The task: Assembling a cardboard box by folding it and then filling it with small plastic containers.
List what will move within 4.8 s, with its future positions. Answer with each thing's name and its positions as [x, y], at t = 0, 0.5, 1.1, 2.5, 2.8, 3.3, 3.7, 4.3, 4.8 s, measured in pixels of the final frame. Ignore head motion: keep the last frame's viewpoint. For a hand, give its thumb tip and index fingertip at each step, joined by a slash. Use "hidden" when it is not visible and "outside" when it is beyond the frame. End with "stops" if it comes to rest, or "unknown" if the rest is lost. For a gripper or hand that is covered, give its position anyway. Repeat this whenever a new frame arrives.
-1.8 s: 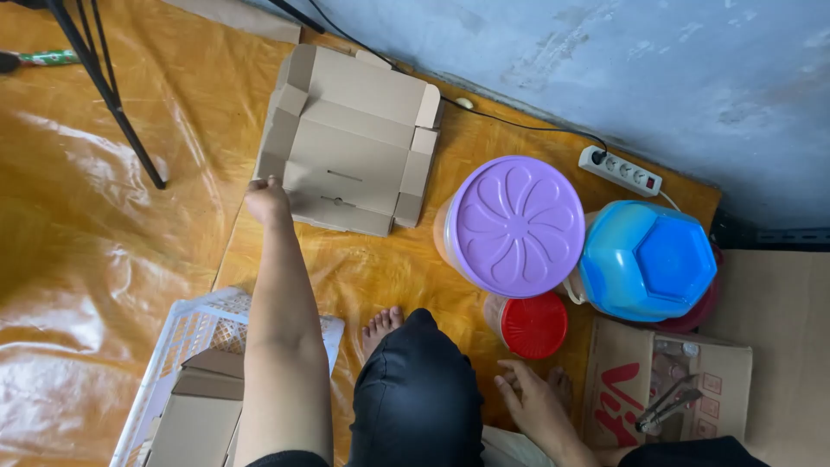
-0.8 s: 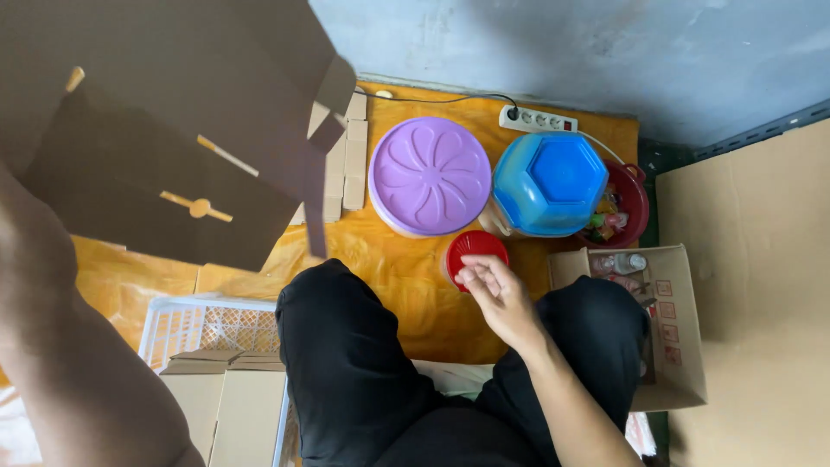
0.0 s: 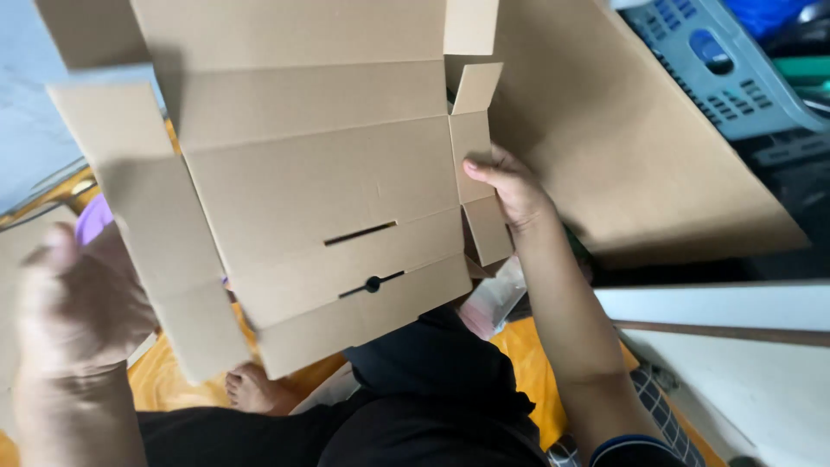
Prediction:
brown folding cardboard box: [318, 162] [516, 129] [497, 148] [505, 154] [496, 169] [489, 170] [517, 176] [677, 199] [611, 191]
dark feather duster: hidden [544, 296] [542, 291] [540, 172] [571, 187] [562, 209] [673, 186] outside [757, 120]
left hand: [61, 229]/[174, 159] [483, 135]/[473, 130] [478, 162]/[456, 162] [485, 176]/[465, 169] [468, 191]/[457, 178] [452, 174]/[441, 175] [485, 167]/[473, 159] [568, 237]/[585, 166] [545, 197]/[543, 185]
right hand: [468, 169]/[457, 154] [594, 271]/[588, 274] [494, 320]/[493, 325] [544, 270]/[547, 256] [555, 269]/[561, 255] [561, 280]/[563, 275] [591, 251]/[598, 243] [765, 178]/[781, 178] [704, 131]/[725, 122]

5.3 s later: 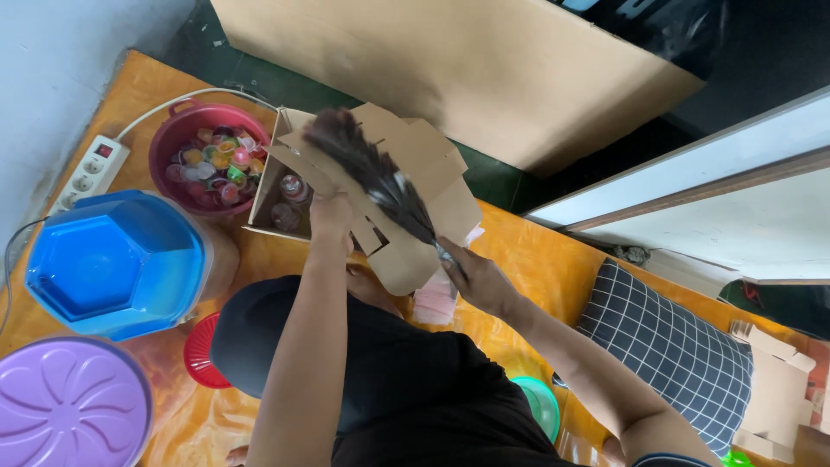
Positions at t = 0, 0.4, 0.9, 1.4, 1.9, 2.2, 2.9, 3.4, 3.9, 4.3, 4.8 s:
brown folding cardboard box: [383, 195] [384, 188] [383, 187] [381, 186] [381, 189] [374, 179] [385, 176] [388, 174] [369, 153] [356, 133] [389, 151]
dark feather duster: [386, 188] [384, 199] [473, 172] [391, 183] [436, 165] [458, 188] [476, 175] [389, 165] [440, 91] [356, 114] [472, 86]
left hand: [341, 187]/[326, 182] [340, 191]/[325, 189] [324, 182]/[326, 188] [337, 176]/[333, 183] [344, 179]/[335, 180] [327, 171]/[328, 178] [360, 182]/[347, 171] [363, 179]/[355, 166] [357, 153]/[340, 136] [395, 184]/[379, 164] [378, 177]/[365, 164]
right hand: [443, 263]/[435, 241] [454, 257]/[447, 234] [479, 228]/[481, 203] [455, 253]/[447, 228] [473, 236]/[470, 209] [482, 273]/[482, 251] [491, 244]/[494, 221] [457, 231]/[451, 206] [438, 220]/[478, 193] [407, 219]/[430, 180] [483, 147]/[499, 129]

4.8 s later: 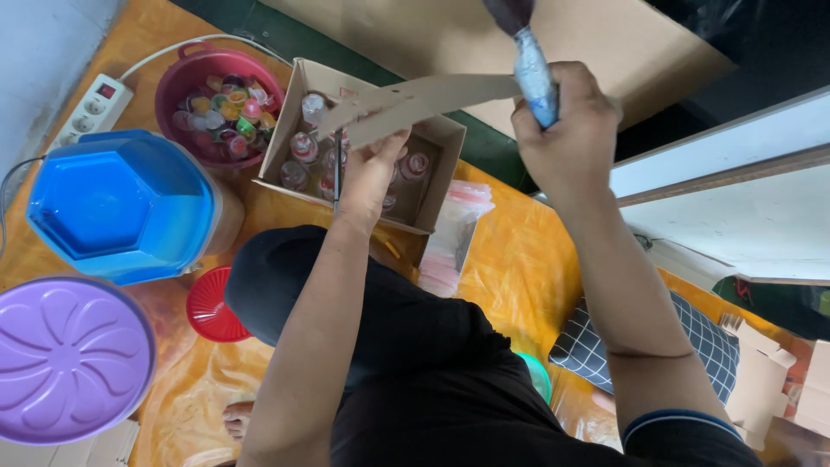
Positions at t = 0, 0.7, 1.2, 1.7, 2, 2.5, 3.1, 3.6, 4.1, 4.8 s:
brown folding cardboard box: [421, 101] [450, 56] [467, 104] [405, 145] [405, 139] [406, 133] [381, 85] [176, 154] [62, 286] outside
dark feather duster: [521, 32] [707, 26] [649, 38] [531, 57] [443, 141] [396, 163] [542, 140] [506, 240] [479, 269] hidden
left hand: [407, 129]/[390, 117] [341, 100]/[342, 118] [368, 120]/[376, 113] [364, 142]/[350, 146] [348, 125]/[347, 145] [333, 122]/[333, 140] [328, 107]/[319, 90] outside/[21, 160] unknown
right hand: [525, 101]/[544, 82] [655, 49]/[663, 61] [613, 84]/[639, 80] [534, 166]/[549, 168] [481, 225]/[481, 200] [452, 253]/[452, 235] [533, 227]/[543, 211] [489, 288]/[501, 284] [436, 169]/[425, 157] outside

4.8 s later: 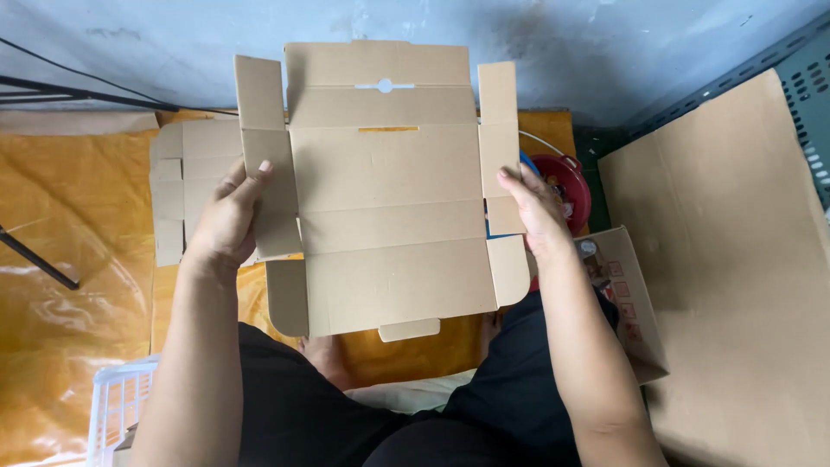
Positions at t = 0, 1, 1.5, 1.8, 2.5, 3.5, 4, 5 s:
brown folding cardboard box: [386, 188] [405, 208] [415, 210] [422, 218] [432, 227] [430, 241] [433, 245] [427, 261]
left hand: [268, 159]/[276, 148] [274, 141]/[295, 136] [301, 127]/[318, 109] [318, 123]/[328, 108] [346, 138]/[353, 134] [348, 133]/[343, 119] [328, 126]/[344, 132] [342, 162]/[349, 139]
right hand: [492, 171]/[494, 159] [523, 161]/[502, 166] [549, 157]/[528, 147] [563, 157]/[544, 150] [554, 160]/[538, 156] [548, 163]/[543, 147] [545, 162]/[534, 155] [508, 178]/[503, 153]

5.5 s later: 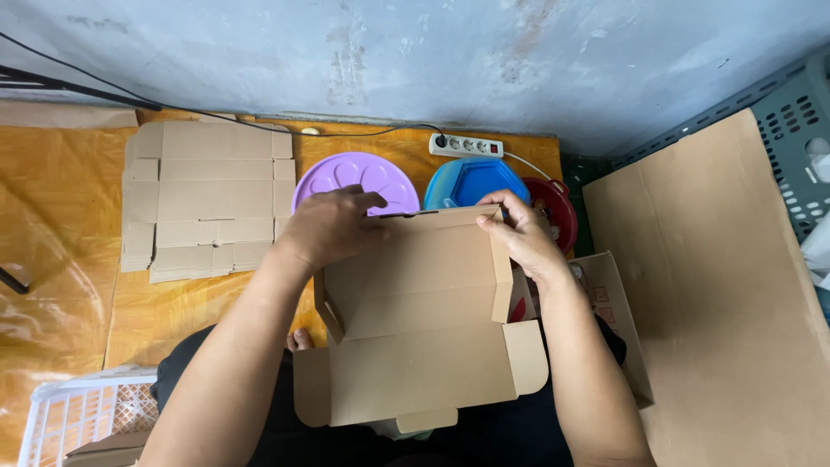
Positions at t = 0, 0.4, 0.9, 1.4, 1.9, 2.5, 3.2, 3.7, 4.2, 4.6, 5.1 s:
brown folding cardboard box: [415, 305] [426, 307] [379, 110] [432, 115] [433, 154] [439, 153] [428, 164] [422, 166] [434, 165] stops
left hand: [378, 233]/[381, 206] [388, 220]/[392, 212] [324, 145]/[312, 138] [323, 149]/[347, 144] [329, 128]/[348, 123] [331, 142]/[336, 146] [322, 138]/[325, 132] [317, 134]/[319, 129] [283, 132]/[325, 119] [318, 136]/[326, 119] [326, 144]/[330, 119]
right hand: [475, 223]/[476, 204] [491, 211]/[487, 181] [533, 194]/[532, 193] [508, 189]/[520, 164] [534, 182]/[520, 175] [551, 171]/[525, 175] [551, 181]/[535, 163] [532, 177]/[523, 158] [527, 181]/[530, 163] [522, 183]/[528, 166] [520, 187]/[523, 174]

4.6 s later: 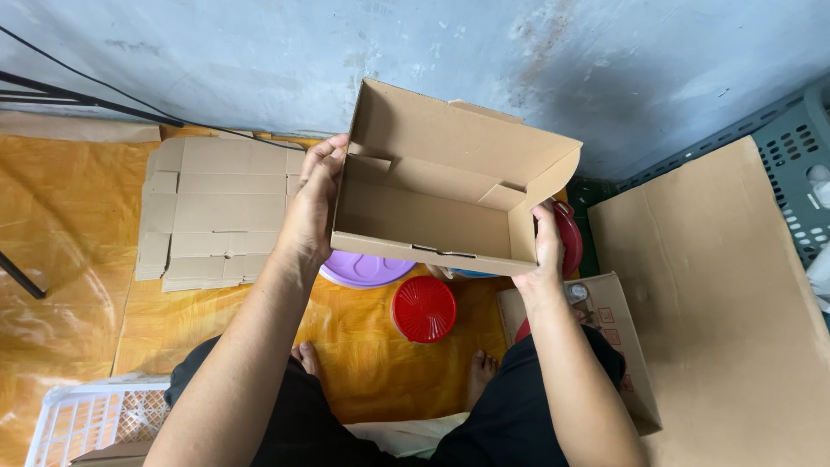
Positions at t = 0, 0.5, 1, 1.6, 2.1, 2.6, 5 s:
brown folding cardboard box: [447, 184] [446, 187] [437, 206] [433, 219] [415, 210] [373, 222] [314, 231]
left hand: [336, 156]/[343, 140] [343, 163]/[346, 140] [335, 166]/[347, 150] [338, 168]/[344, 158] [322, 166]/[335, 154] [298, 185]/[301, 174] unknown
right hand: [529, 205]/[534, 188] [527, 208]/[529, 196] [536, 203]/[526, 201] [532, 206]/[522, 191] [510, 189]/[492, 185] [476, 182]/[446, 182] [562, 356]/[564, 358]

